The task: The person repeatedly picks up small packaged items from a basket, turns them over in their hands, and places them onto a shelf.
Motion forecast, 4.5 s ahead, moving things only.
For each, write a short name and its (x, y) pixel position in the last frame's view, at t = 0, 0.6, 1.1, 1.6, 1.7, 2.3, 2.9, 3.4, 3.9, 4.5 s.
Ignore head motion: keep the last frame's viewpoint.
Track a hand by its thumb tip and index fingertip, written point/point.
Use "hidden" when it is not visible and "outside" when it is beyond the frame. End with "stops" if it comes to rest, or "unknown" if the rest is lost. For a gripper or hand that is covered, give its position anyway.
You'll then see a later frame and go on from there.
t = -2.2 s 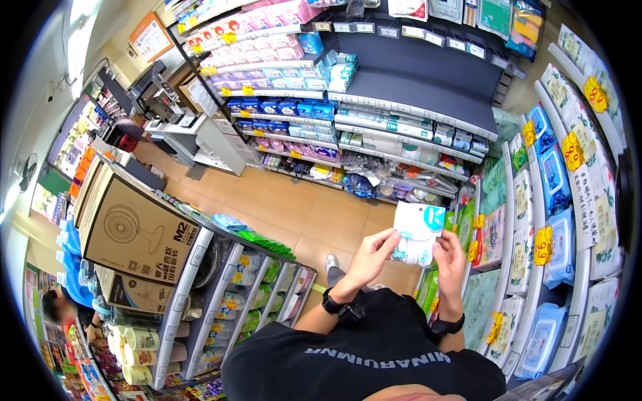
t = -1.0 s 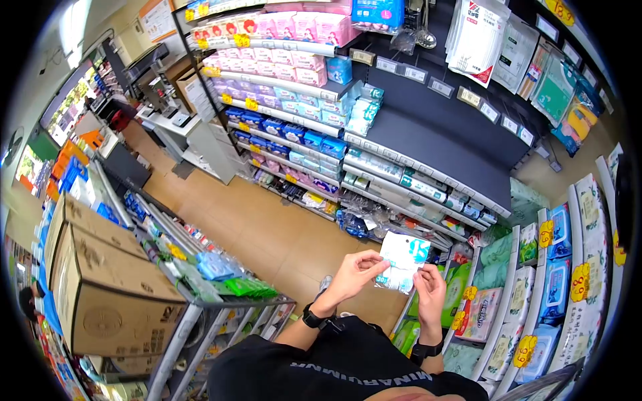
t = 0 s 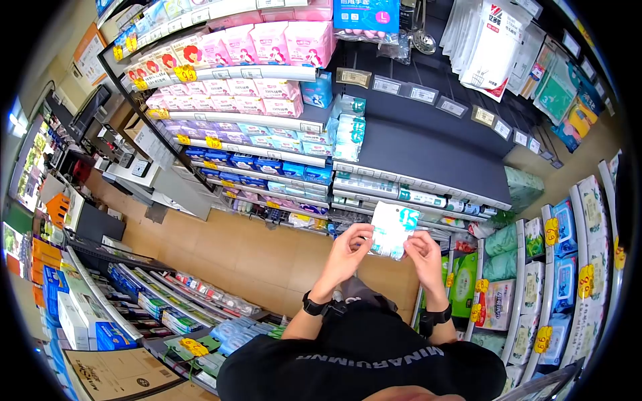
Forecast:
white and teal floss pick packet: (393, 230) (389, 149) (382, 99) (369, 94) (367, 95) (355, 110) stops
left hand: (373, 242)/(373, 229) (365, 173)/(366, 161) (355, 157)/(351, 150) (353, 159)/(348, 153) stops
right hand: (406, 244)/(407, 239) (402, 165)/(403, 163) (391, 110)/(392, 109) (375, 102)/(376, 100) (372, 103)/(373, 102) (363, 110)/(360, 108) (364, 111)/(364, 109) (365, 114)/(361, 120) (368, 113)/(357, 118) (386, 137)/(383, 133)

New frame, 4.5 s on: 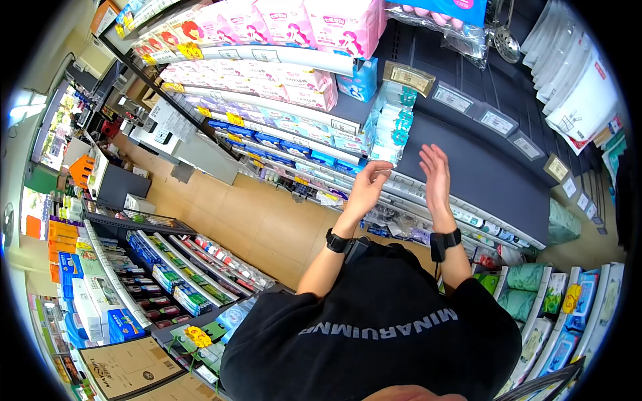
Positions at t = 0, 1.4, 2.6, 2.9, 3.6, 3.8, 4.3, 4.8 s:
left hand: (386, 176)/(391, 166) (450, 324)/(457, 312) outside outside outside outside outside unknown
right hand: (437, 154)/(433, 145) (481, 354)/(483, 335) outside outside outside outside unknown

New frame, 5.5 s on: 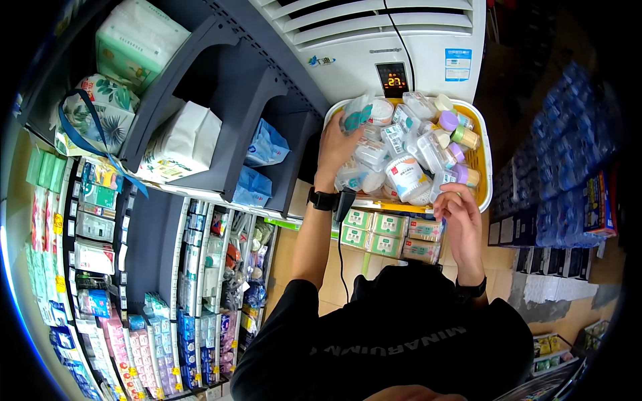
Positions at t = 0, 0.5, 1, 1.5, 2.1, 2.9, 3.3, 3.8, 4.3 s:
white and teal floss pick packet: (355, 116) (345, 116) (302, 166) (226, 298) (209, 371) (196, 371) (179, 345) (171, 331) (170, 326)
left hand: (361, 129)/(342, 112) (338, 127)/(335, 116) (302, 177)/(307, 167) (242, 291)/(248, 278) (217, 366)/(220, 356) (207, 367)/(211, 360) (190, 345)/(194, 336) (182, 335)/(186, 324) (188, 329)/(187, 319)
right hand: (452, 201)/(443, 189) (445, 204)/(435, 192) (403, 219)/(392, 207) (284, 282)/(274, 259) (232, 356)/(226, 344) (215, 360)/(209, 349) (197, 337)/(191, 325) (188, 322)/(180, 308) (186, 320)/(178, 313)

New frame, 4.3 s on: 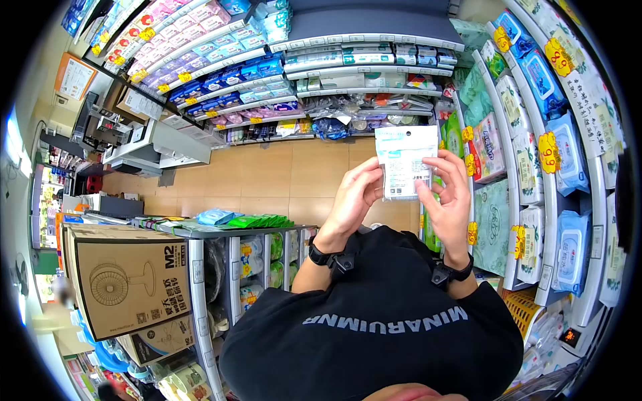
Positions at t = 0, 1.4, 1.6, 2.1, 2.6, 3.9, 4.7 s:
white and teal floss pick packet: (406, 162) (431, 166) (429, 168) (421, 167) (420, 167) (428, 170) (384, 150)
left hand: (377, 171)/(392, 157) (410, 175)/(412, 169) (408, 175)/(410, 170) (401, 177)/(404, 171) (398, 174)/(404, 164) (407, 181)/(404, 171) (388, 170)/(381, 147)
right hand: (418, 185)/(425, 161) (452, 181)/(449, 165) (449, 182)/(447, 165) (442, 182)/(440, 164) (440, 182)/(446, 159) (441, 186)/(440, 162) (400, 182)/(393, 148)

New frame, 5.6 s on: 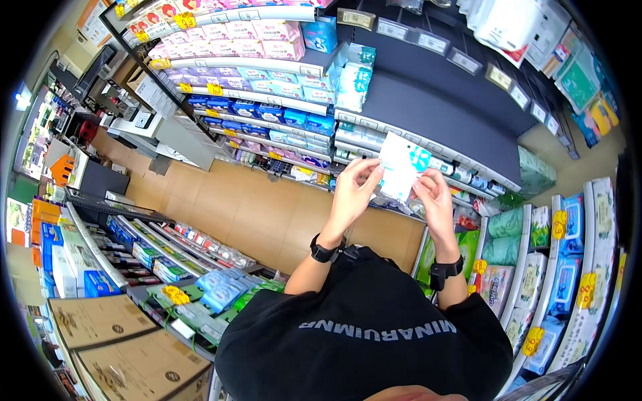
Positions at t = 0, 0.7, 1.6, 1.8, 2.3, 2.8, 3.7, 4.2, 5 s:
white and teal floss pick packet: (402, 167) (383, 65) (358, 70) (358, 73) (356, 77) (353, 77) (357, 71) stops
left hand: (383, 171)/(382, 162) (363, 106)/(353, 96) (363, 106)/(352, 100) stops
right hand: (415, 183)/(420, 176) (391, 76)/(395, 74) (370, 73)/(370, 71) (370, 76)/(370, 74) (371, 76)/(373, 76) (365, 73)/(371, 66) (364, 75)/(373, 73) (365, 75)/(373, 72) (368, 73)/(380, 71)

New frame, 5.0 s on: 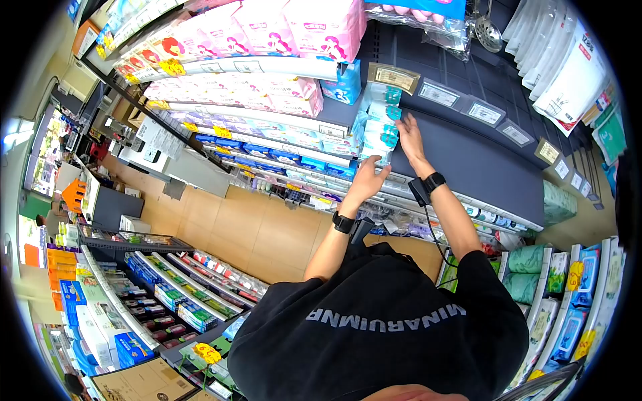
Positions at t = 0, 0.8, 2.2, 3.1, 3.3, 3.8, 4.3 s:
left hand: (388, 168)/(378, 158) (384, 182)/(385, 170) (435, 372)/(440, 359) outside outside outside outside
right hand: (396, 121)/(408, 114) (445, 176)/(435, 161) (471, 383)/(478, 364) unknown

